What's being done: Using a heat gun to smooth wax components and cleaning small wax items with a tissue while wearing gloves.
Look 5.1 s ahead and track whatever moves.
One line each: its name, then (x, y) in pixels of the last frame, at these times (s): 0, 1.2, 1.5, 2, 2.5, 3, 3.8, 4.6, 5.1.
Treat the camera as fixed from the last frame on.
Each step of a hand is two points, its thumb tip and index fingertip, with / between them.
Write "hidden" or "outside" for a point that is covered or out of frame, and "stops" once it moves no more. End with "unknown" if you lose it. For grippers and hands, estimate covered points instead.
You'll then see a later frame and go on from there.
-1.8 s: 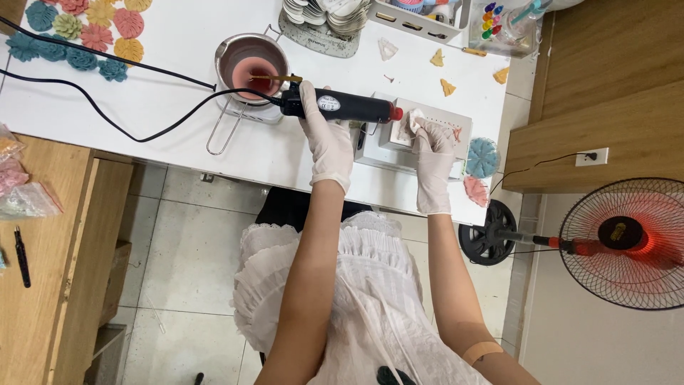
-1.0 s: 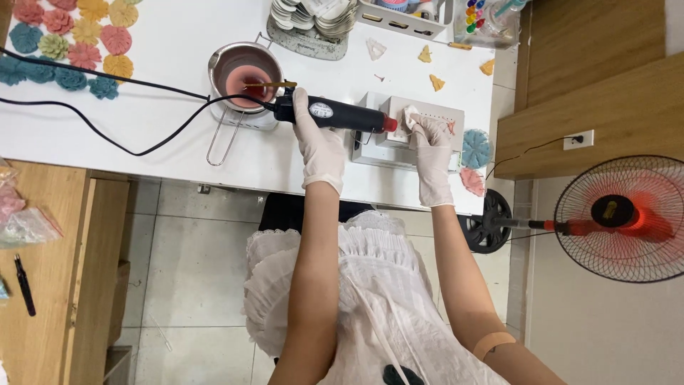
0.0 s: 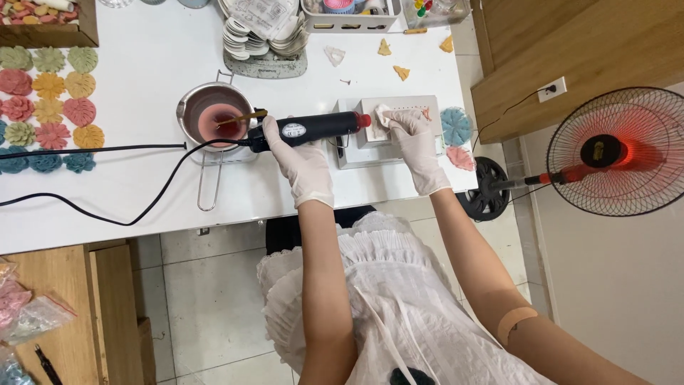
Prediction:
crumpled white tissue: (383, 115) (385, 110) (399, 89) (392, 106) (389, 115) (387, 115) stops
right hand: (392, 124)/(387, 117) (395, 106)/(383, 100) (412, 96)/(395, 91) (405, 104)/(399, 102) (397, 115)/(389, 117) (397, 106)/(393, 103) (385, 123)/(384, 101) (384, 114)/(388, 109) (384, 113)/(390, 111)

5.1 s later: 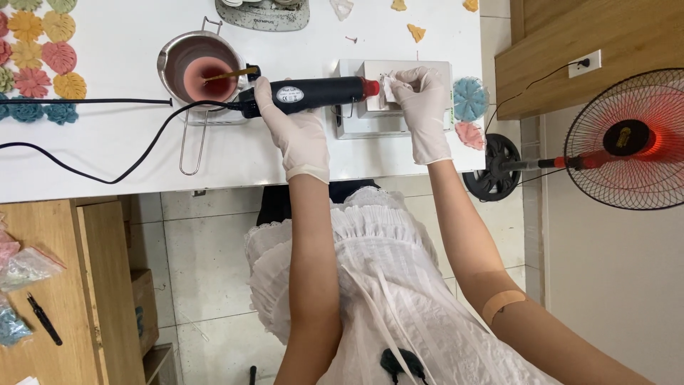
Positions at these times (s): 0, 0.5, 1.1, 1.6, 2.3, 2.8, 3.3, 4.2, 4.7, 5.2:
crumpled white tissue: (392, 88) (394, 88) (394, 86) (394, 85) (393, 85) (394, 83) (393, 84) (384, 77) (384, 68) (424, 57)
right hand: (394, 83)/(401, 80) (394, 81)/(403, 80) (395, 80)/(405, 77) (393, 79)/(404, 77) (393, 77)/(403, 76) (392, 74)/(403, 77) (393, 76)/(404, 76) (397, 75)/(391, 68) (394, 64)/(388, 57) (436, 59)/(435, 46)

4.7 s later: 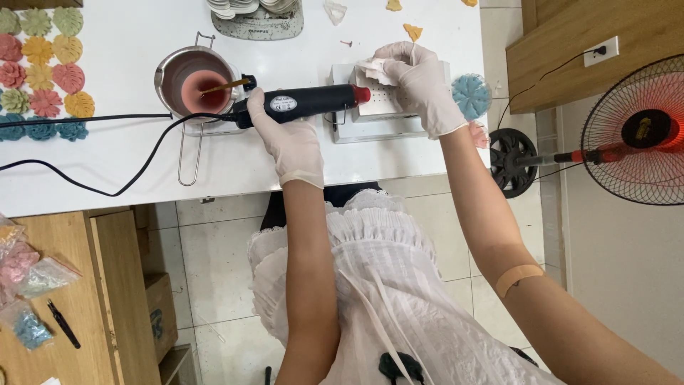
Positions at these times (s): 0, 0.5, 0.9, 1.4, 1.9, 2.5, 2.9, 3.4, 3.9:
crumpled white tissue: (376, 72) (415, 59) (400, 98) (389, 94) stops
small clear triangular mold: hidden (395, 101) (388, 99) (380, 96) hidden hidden hidden hidden hidden
left hand: (254, 92)/(264, 89) (258, 93)/(267, 89) (260, 92)/(270, 91) (256, 94)/(266, 91) (263, 94)/(279, 92) (258, 96)/(276, 93) stops
right hand: (386, 67)/(380, 60) (428, 60)/(427, 47) (412, 105)/(411, 87) (393, 99)/(393, 91) stops

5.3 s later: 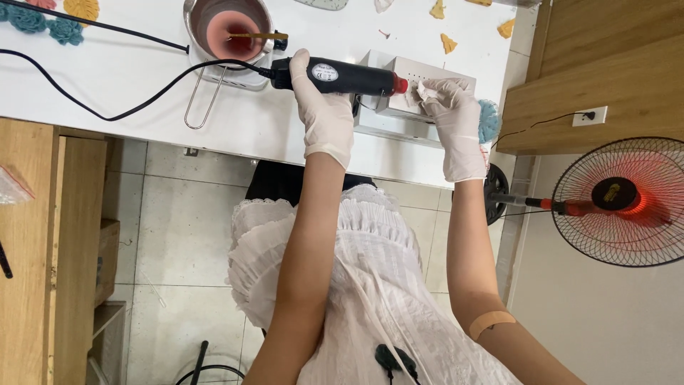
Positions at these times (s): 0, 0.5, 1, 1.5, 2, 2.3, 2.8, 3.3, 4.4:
black heat gun with red nozzle: (339, 77) (340, 77) (341, 78) (341, 81) (342, 73) (348, 62) (347, 61) (345, 70) (105, 115)
crumpled white tissue: (426, 92) (427, 91) (427, 91) (429, 92) (423, 98) (442, 83) (441, 92) (446, 102) (441, 98)
small clear triangular mold: (413, 96) (413, 97) (414, 91) (415, 85) (412, 98) (430, 81) (426, 85) (426, 96) hidden
left hand: (297, 54)/(310, 57) (299, 52)/(312, 58) (300, 52)/(314, 57) (302, 53)/(313, 59) (300, 47)/(303, 46) (302, 33)/(307, 35) (291, 37)/(298, 35) (282, 42)/(294, 39) (33, 92)/(64, 118)
right hand: (428, 101)/(425, 85) (423, 95)/(424, 85) (421, 96)/(422, 87) (423, 96)/(430, 83) (425, 108)/(427, 91) (441, 87)/(447, 81) (435, 101)/(443, 85) (438, 110)/(446, 92) (439, 110)/(448, 94)

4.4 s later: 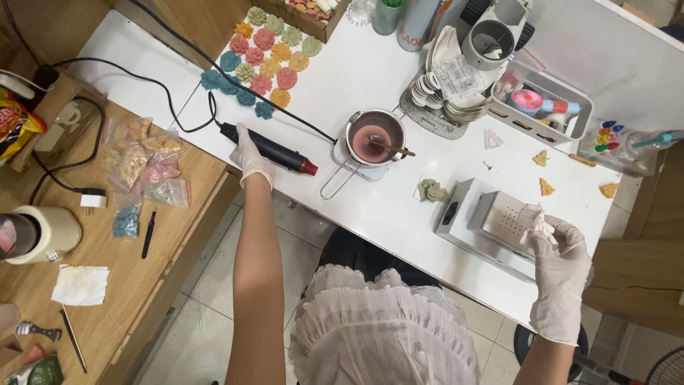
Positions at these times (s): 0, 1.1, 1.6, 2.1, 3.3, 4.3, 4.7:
black heat gun with red nozzle: (268, 149) (312, 160) stops
crumpled white tissue: (538, 224) (533, 221) (564, 230) (525, 228) (517, 216) (535, 250) (529, 251)
small clear triangular mold: hidden (531, 203) (560, 209) (572, 225) stops
left hand: (238, 122)/(240, 142) (304, 169)/(293, 166) (544, 225)/(531, 183) (483, 232)/(473, 212) (511, 234)/(510, 193) (522, 240)/(529, 241) (519, 237)/(520, 239)
right hand: (533, 233)/(545, 222) (529, 224)/(533, 209) (551, 236)/(575, 220) (517, 229)/(530, 223) (507, 213)/(514, 224) (564, 260)/(560, 240) (540, 267)/(549, 265)

